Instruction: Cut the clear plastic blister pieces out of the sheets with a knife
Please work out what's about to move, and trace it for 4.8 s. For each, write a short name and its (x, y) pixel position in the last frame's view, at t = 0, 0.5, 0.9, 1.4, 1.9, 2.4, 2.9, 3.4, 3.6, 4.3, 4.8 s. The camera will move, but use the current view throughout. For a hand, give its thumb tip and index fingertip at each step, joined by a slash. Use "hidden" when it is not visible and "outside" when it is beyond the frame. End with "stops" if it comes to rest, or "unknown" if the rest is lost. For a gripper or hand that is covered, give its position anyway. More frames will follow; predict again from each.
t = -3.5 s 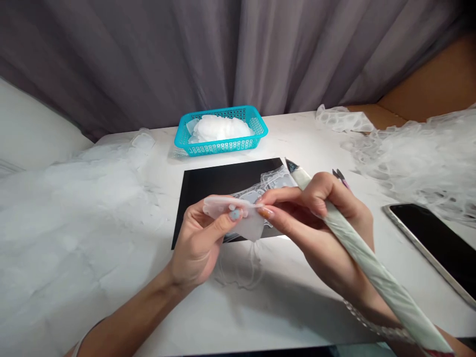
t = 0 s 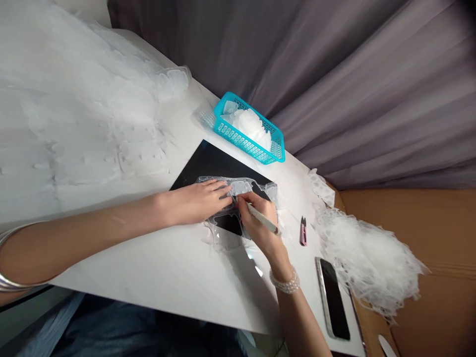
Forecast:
white craft knife: (260, 216) (255, 225) (251, 226) (233, 237) (343, 229) (323, 226) (301, 223) (294, 226) (289, 223) (341, 273) (342, 270)
clear plastic blister sheet strip: (235, 203) (238, 201) (236, 201) (250, 199) (242, 208) (280, 216) stops
clear plastic blister piece: (240, 188) (240, 188) (240, 188) (243, 188) (293, 200) (256, 199) (257, 196) (260, 195) (293, 215) (287, 202) (289, 201)
left hand: (217, 203)/(229, 203) (218, 203)/(229, 200) (218, 203)/(230, 200) (212, 203)/(226, 202) (215, 202)/(231, 202) (269, 185)/(265, 189) (264, 196)/(261, 190) (267, 204)/(264, 195) (300, 226)/(294, 211) (284, 197)/(269, 196) (279, 190)/(275, 180)
right hand: (241, 198)/(235, 205) (240, 202)/(233, 202) (239, 202)/(231, 198) (231, 206)/(223, 191) (319, 203)/(319, 202) (317, 192)/(275, 182) (272, 204)/(284, 208) (271, 205)/(283, 209) (273, 204)/(284, 209) (296, 212)/(320, 246) (300, 215)/(325, 251)

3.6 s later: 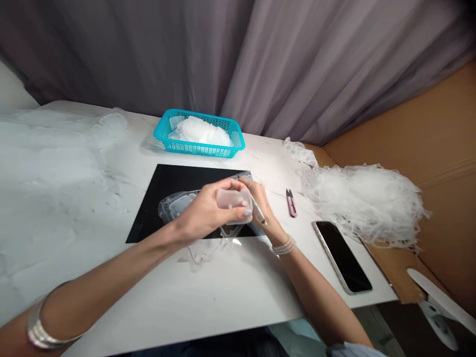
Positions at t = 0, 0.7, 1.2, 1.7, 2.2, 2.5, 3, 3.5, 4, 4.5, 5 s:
white craft knife: (256, 207) (269, 244) (272, 240) (277, 228) (275, 213) (273, 210) (272, 215) (246, 142) (229, 208) (190, 223) (188, 218)
clear plastic blister sheet strip: (190, 206) (190, 206) (190, 206) (190, 206) (190, 206) (190, 206) (190, 206) (190, 206) (190, 206) (176, 208) (186, 204)
clear plastic blister piece: (234, 203) (194, 203) (202, 199) (207, 196) (209, 198) (210, 199) (214, 203) (229, 123) hidden hidden hidden
left hand: (248, 210)/(243, 197) (200, 195)/(198, 198) (198, 190)/(201, 180) (192, 189)/(201, 174) (196, 191)/(205, 176) (194, 190)/(206, 176) (186, 182)/(210, 181) (169, 180)/(177, 174) (166, 193)/(168, 195) (151, 244)/(160, 228) (158, 241)/(168, 222)
right hand: (236, 196)/(246, 197) (220, 203)/(252, 225) (231, 202)/(258, 227) (243, 190)/(260, 212) (229, 198)/(252, 202) (232, 197)/(252, 201) (230, 197)/(251, 201) (234, 121)/(244, 127) (201, 185)/(202, 181) (160, 216)/(159, 218) (162, 214)/(162, 225)

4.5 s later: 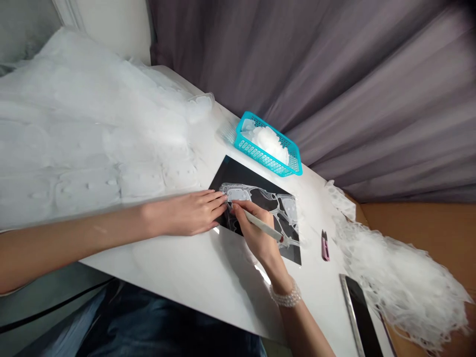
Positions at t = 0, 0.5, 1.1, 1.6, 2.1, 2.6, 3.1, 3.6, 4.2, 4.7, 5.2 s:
white craft knife: (259, 223) (259, 218) (239, 238) (248, 261) (344, 252) (318, 228) (285, 215) (320, 222) (316, 223) (283, 236) (393, 258)
clear plastic blister sheet strip: (260, 206) (256, 203) (258, 215) (263, 213) (267, 221) (269, 219) (271, 207) (300, 215) stops
clear plastic blister piece: (238, 195) (238, 195) (238, 195) (237, 195) (278, 209) (239, 211) (237, 160) (249, 189) (248, 192) (242, 191) (258, 130)
left hand: (221, 224)/(233, 215) (218, 223)/(227, 209) (213, 222)/(222, 217) (212, 220)/(224, 211) (243, 208)/(235, 215) (264, 209)/(258, 215) (258, 148)/(256, 148) (264, 172)/(269, 176) (261, 174)/(268, 180) (248, 169)/(258, 182) (275, 136)/(284, 122)
right hand: (235, 204)/(228, 204) (235, 203)/(230, 212) (230, 207)/(220, 203) (249, 214)/(236, 195) (313, 218)/(310, 205) (301, 194)/(284, 204) (280, 203)/(288, 205) (291, 195)/(298, 209) (279, 199)/(293, 211) (268, 208)/(272, 226) (403, 228)/(381, 218)

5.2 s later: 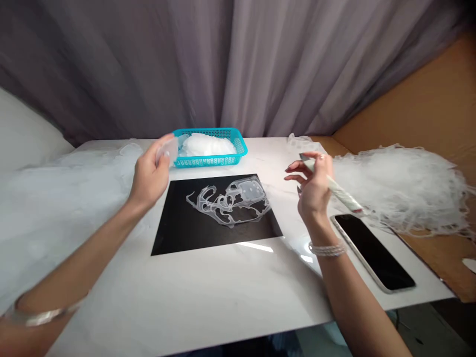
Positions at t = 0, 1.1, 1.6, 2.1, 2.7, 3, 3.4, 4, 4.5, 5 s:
white craft knife: (332, 185) (275, 202) (360, 176) (248, 165) (251, 224) (246, 229) (254, 232) (249, 245) (287, 176) (303, 175)
clear plastic blister sheet strip: (229, 202) (234, 217) (274, 197) (243, 211) (227, 202) (226, 203) (228, 205) (231, 202) (238, 213) (239, 226)
clear plastic blister piece: (248, 191) (247, 200) (295, 177) (233, 198) (215, 211) (215, 211) (215, 211) (214, 210) (245, 189) (256, 176)
left hand: (172, 150)/(176, 134) (240, 193)/(237, 187) (296, 165)/(287, 168) (232, 198)/(218, 191) (224, 247)/(221, 224) (222, 245)/(218, 224) (219, 244)/(218, 224) (216, 247)/(220, 228) (212, 249)/(219, 226) (201, 215)/(208, 215)
right hand: (322, 154)/(306, 156) (263, 198)/(272, 199) (323, 153)/(344, 161) (224, 166)/(238, 165) (224, 220)/(220, 218) (222, 224)/(215, 226) (226, 227)/(223, 233) (220, 226)/(211, 223) (262, 176)/(258, 172) (280, 164)/(278, 157)

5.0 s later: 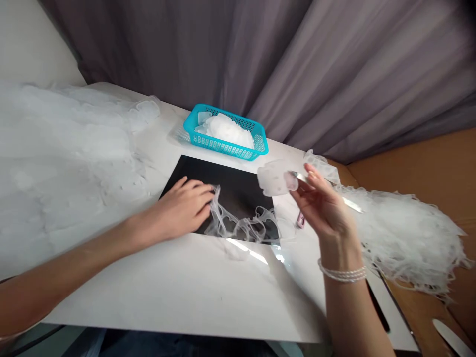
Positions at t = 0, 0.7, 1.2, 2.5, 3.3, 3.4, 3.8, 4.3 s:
white craft knife: (331, 194) (306, 214) (322, 215) (275, 221) (300, 219) (299, 219) (298, 218) (288, 216)
clear plastic blister sheet strip: (242, 223) (246, 208) (246, 208) (246, 208) (246, 208) (246, 208) (246, 208) (239, 200)
clear plastic blister piece: (277, 178) (222, 191) (223, 195) (225, 201) (227, 200) (227, 201) (214, 164) (210, 125)
left hand: (209, 200)/(214, 201) (205, 166)/(235, 187) (209, 180)/(234, 188) (210, 178)/(235, 195) (218, 189)/(230, 190) (217, 189)/(230, 190) (210, 153)/(216, 150) (214, 135)/(212, 126)
right hand: (309, 176)/(309, 167) (316, 186)/(257, 194) (292, 180)/(294, 203) (244, 198)/(237, 203) (277, 186)/(262, 193) (274, 187)/(260, 194) (280, 184)/(265, 192) (274, 199)/(274, 191)

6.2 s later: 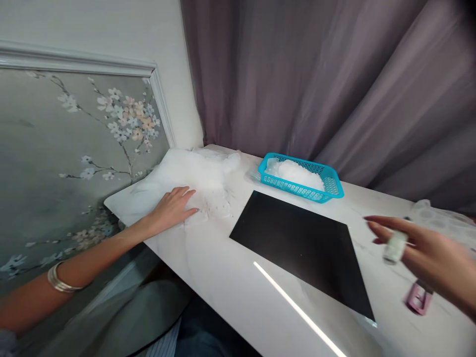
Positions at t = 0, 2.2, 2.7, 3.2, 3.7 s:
white craft knife: (396, 246) (361, 293) (349, 226) (435, 251) (351, 231)
full clear plastic blister sheet: (190, 201) (248, 245) (278, 232) stops
right hand: (359, 227)/(353, 223) (308, 241)/(342, 244) (344, 226)/(358, 227) (417, 222)/(377, 222) (325, 217)/(319, 220)

